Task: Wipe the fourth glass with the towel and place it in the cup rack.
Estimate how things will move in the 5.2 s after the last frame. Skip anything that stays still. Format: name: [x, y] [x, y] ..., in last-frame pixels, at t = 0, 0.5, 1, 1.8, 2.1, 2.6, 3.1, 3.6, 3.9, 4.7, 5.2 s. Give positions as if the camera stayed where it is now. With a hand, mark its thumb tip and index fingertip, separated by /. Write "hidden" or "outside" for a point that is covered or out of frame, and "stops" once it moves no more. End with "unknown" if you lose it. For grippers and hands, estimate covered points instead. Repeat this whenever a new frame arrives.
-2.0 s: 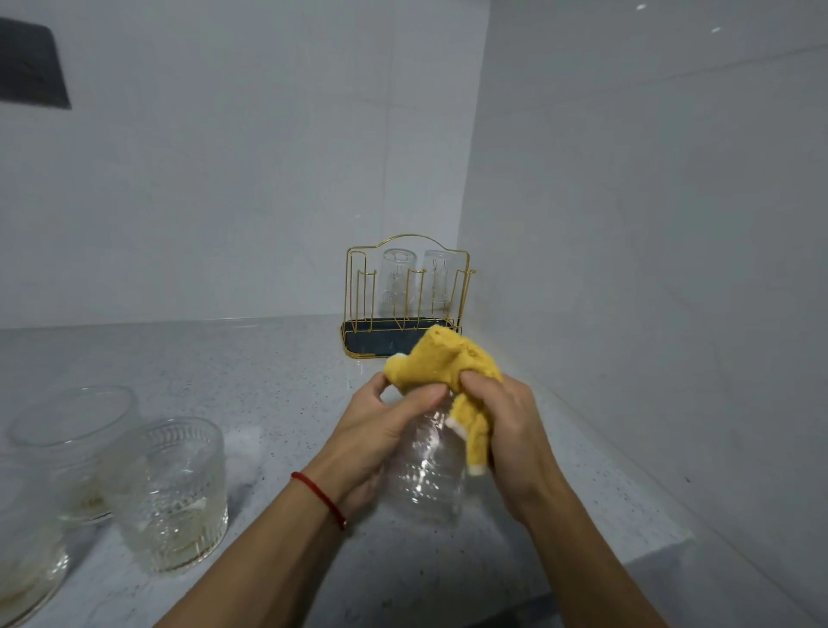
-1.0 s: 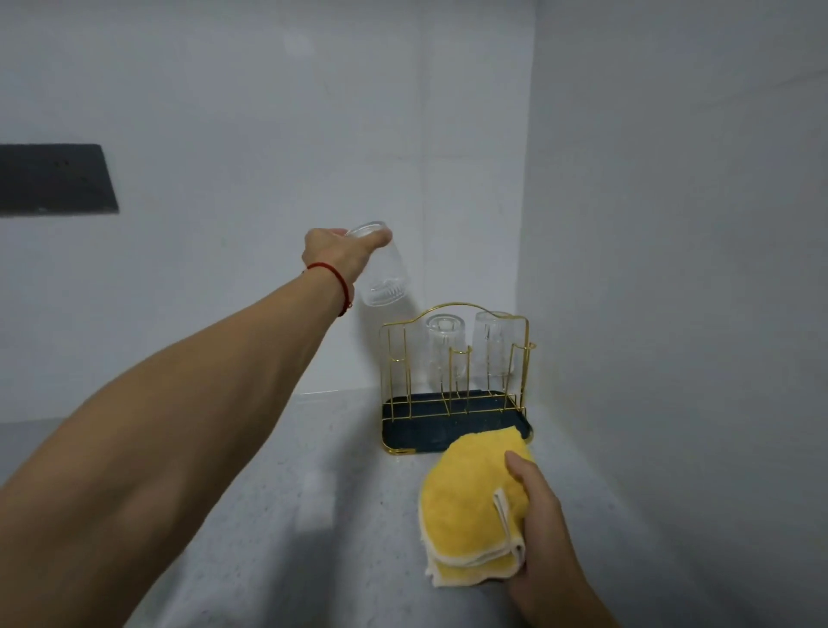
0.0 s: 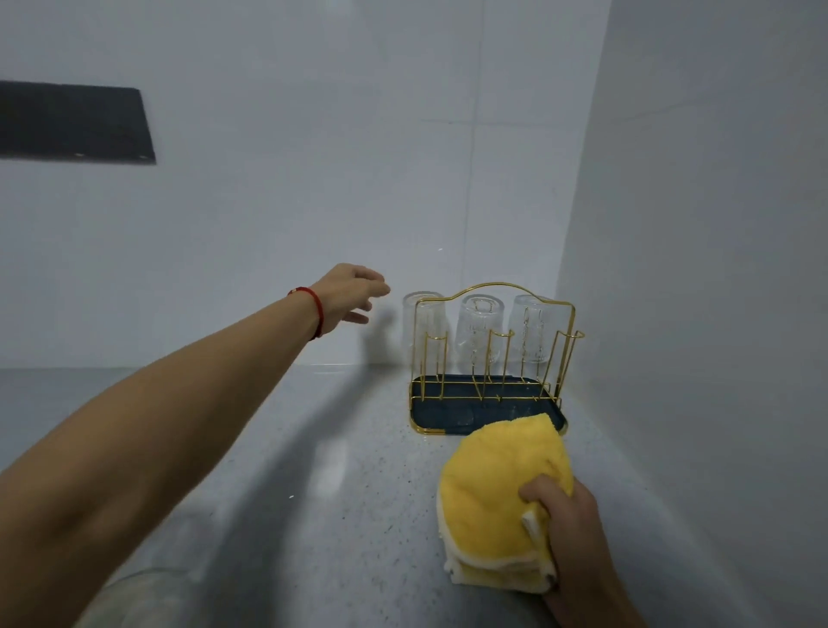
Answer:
yellow towel with white trim: [501, 500] [446, 604] outside [521, 571] [552, 591] [564, 598] [571, 602] [566, 602] [565, 604] [548, 592] [541, 598]
clear embossed drinking glass: outside outside outside [470, 544] [508, 549] [501, 570] [509, 578] [515, 579] [516, 574] [513, 565] [513, 557]
left hand: [388, 289]/[384, 287] outside/[242, 561] outside/[436, 543] [469, 523]/[480, 493] [512, 586]/[489, 569] [507, 597]/[462, 542] [467, 538]/outside [510, 585]/[484, 605] [508, 580]/outside [487, 540]/outside [478, 545]/outside
right hand: [513, 475]/[509, 462] [480, 585]/[463, 552] outside/[456, 597] [483, 518]/[494, 500] [536, 524]/[525, 506] [574, 528]/[517, 497] [584, 533]/[515, 500] [581, 528]/[515, 502] [578, 532]/[508, 505] [530, 541]/[481, 514] [516, 560]/[480, 516]

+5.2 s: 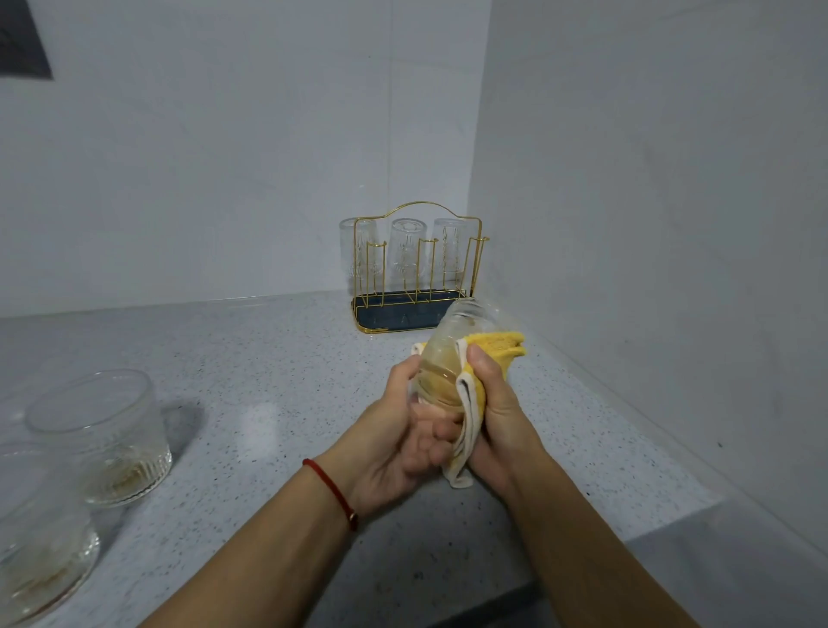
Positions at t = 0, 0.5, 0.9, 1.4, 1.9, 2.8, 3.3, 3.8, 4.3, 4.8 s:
yellow towel with white trim: [472, 382] [467, 379] [484, 382] [436, 380] [435, 436] [446, 433] [442, 423] [461, 440] [456, 434] [463, 455]
clear embossed drinking glass: [454, 355] [446, 347] [435, 376] [395, 384] [435, 419] [437, 421] [433, 409] [455, 423] [452, 423] [445, 436]
left hand: [430, 356]/[460, 414] [419, 351]/[459, 403] [421, 380]/[423, 381] [392, 361]/[424, 369] [398, 355]/[427, 379] [405, 360]/[419, 414] [390, 356]/[420, 395] [403, 357]/[443, 378] [400, 357]/[434, 386] [397, 367]/[434, 365]
right hand: [457, 347]/[427, 357] [438, 360]/[431, 350] [464, 330]/[449, 365] [451, 395]/[446, 340] [397, 473]/[406, 435] [416, 510]/[407, 426] [401, 482]/[402, 418] [426, 460]/[423, 444] [430, 440]/[414, 426] [450, 433]/[427, 423]

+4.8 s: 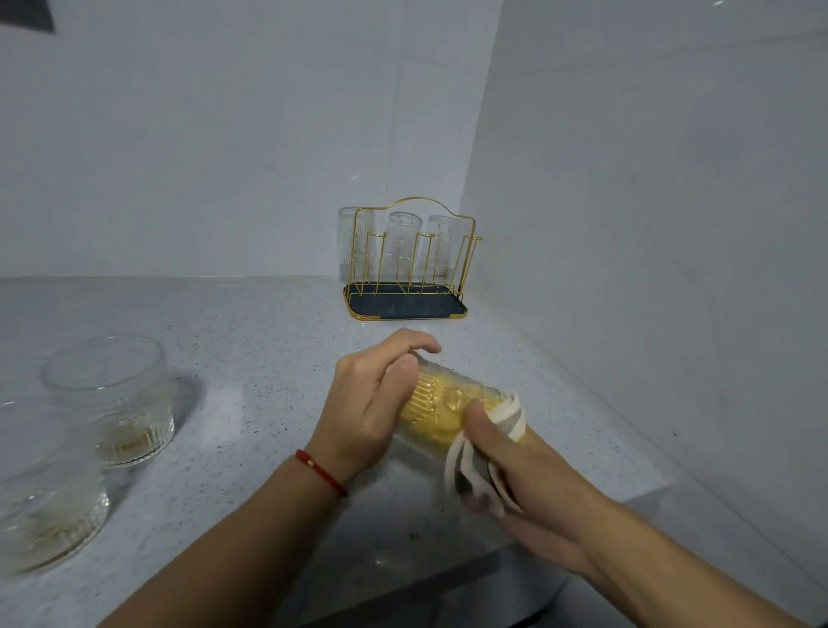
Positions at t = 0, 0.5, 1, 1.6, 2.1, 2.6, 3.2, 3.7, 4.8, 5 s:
yellow towel with white trim: [466, 427] [464, 424] [465, 401] [461, 402] [544, 365] [473, 375] [484, 386] [491, 390] [498, 392] [500, 392]
clear embossed drinking glass: [446, 412] [444, 403] [452, 392] [449, 393] [405, 375] [413, 383] [432, 386] [438, 385] [449, 385] [452, 386]
left hand: [409, 348]/[438, 350] [411, 360]/[433, 352] [405, 346]/[435, 366] [419, 344]/[438, 374] [373, 336]/[399, 367] [389, 336]/[411, 357] [403, 341]/[429, 353] [402, 348]/[429, 359] [404, 357]/[430, 351] [424, 360]/[425, 346]
right hand: [457, 407]/[432, 399] [455, 415]/[433, 404] [441, 443]/[431, 408] [434, 449]/[425, 415] [580, 359]/[512, 341] [451, 371]/[436, 380] [466, 373]/[456, 382] [474, 372]/[464, 381] [480, 375]/[473, 385] [483, 376]/[475, 384]

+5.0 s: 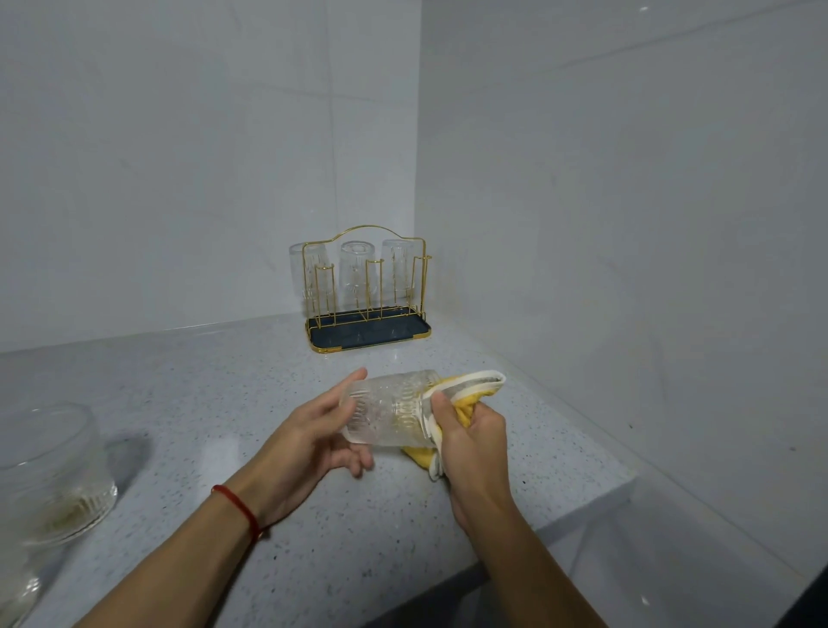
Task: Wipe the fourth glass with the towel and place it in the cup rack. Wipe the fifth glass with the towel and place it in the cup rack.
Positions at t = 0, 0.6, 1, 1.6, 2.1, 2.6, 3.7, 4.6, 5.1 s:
yellow towel with white trim: [454, 408] [455, 407] [451, 398] [404, 372] [436, 381] [443, 392] [388, 434] [366, 393] [388, 371]
clear embossed drinking glass: [391, 410] [390, 409] [379, 399] [343, 448] [353, 417] [410, 231] [417, 279] stops
clear embossed drinking glass: [49, 473] [49, 473] [49, 473] [49, 473] [49, 473] [49, 473] [49, 473] [273, 414] [353, 361]
left hand: [363, 387]/[372, 372] [351, 385]/[378, 385] [363, 381]/[369, 379] [361, 388]/[340, 340] [356, 362]/[336, 338] [420, 206]/[382, 205] [273, 313]/[267, 282] [286, 398]/[302, 330] [367, 354]/[344, 353]
right hand: [435, 394]/[429, 403] [433, 391]/[430, 408] [440, 383]/[460, 363] [422, 354]/[390, 367] [454, 344]/[426, 343] [451, 356]/[446, 362] [402, 401]/[385, 414] [385, 370]/[358, 363] [373, 376]/[374, 328]

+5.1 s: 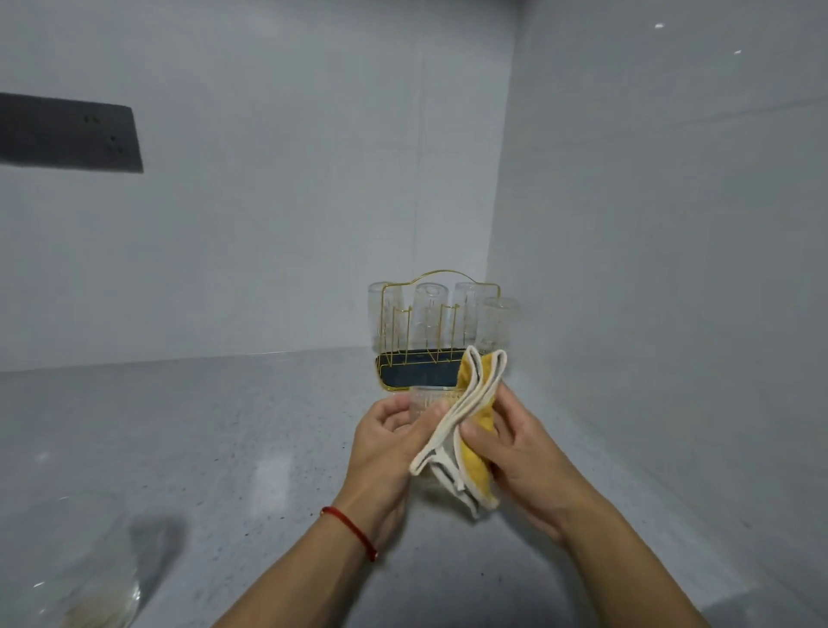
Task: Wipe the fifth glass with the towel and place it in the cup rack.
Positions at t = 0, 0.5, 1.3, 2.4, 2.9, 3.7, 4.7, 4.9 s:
yellow towel with white trim: [468, 427] [495, 435] [510, 447] [498, 447] [482, 448] [504, 449] [502, 450] [492, 453]
clear embossed drinking glass: [432, 412] [469, 419] [475, 442] [477, 421] [471, 414] [472, 436] [458, 428] [455, 434]
left hand: [451, 409]/[421, 400] [478, 461]/[461, 416] [458, 425]/[474, 466] [469, 420]/[465, 490] [444, 413]/[485, 475] [452, 419]/[456, 499] [449, 427]/[446, 409] [436, 423]/[444, 410]
right hand: [454, 431]/[455, 380] [484, 406]/[478, 399] [510, 402]/[477, 408] [493, 406]/[455, 422] [463, 427]/[443, 417] [508, 402]/[486, 400] [485, 412]/[478, 405] [473, 411]/[464, 419]

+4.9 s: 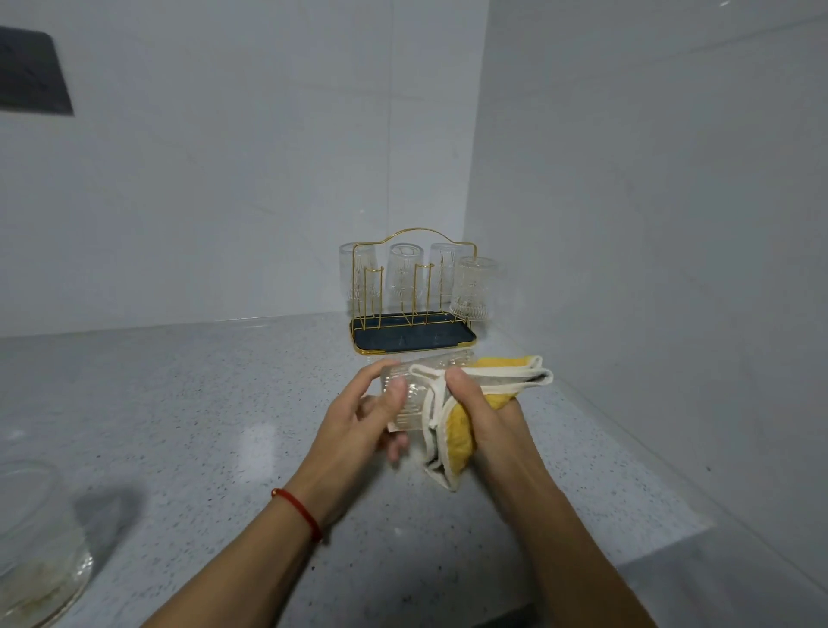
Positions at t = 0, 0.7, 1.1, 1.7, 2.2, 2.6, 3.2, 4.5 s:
yellow towel with white trim: [463, 409] [433, 394] [399, 456] [449, 456] [439, 461] [437, 477] [463, 485] [462, 472]
clear embossed drinking glass: [424, 391] [396, 395] [390, 411] [430, 431] [422, 442] [420, 450] [422, 456] [430, 448]
left hand: [405, 381]/[415, 368] [380, 377]/[416, 391] [361, 353]/[404, 395] [386, 378]/[414, 419] [378, 391]/[417, 432] [373, 398]/[415, 417] [408, 405]/[419, 467] [399, 399]/[414, 461]
right hand: [442, 367]/[436, 377] [450, 367]/[456, 346] [366, 519]/[374, 440] [401, 484]/[409, 466] [403, 498]/[399, 474] [394, 486]/[400, 459] [427, 517]/[428, 496] [442, 506]/[430, 486]

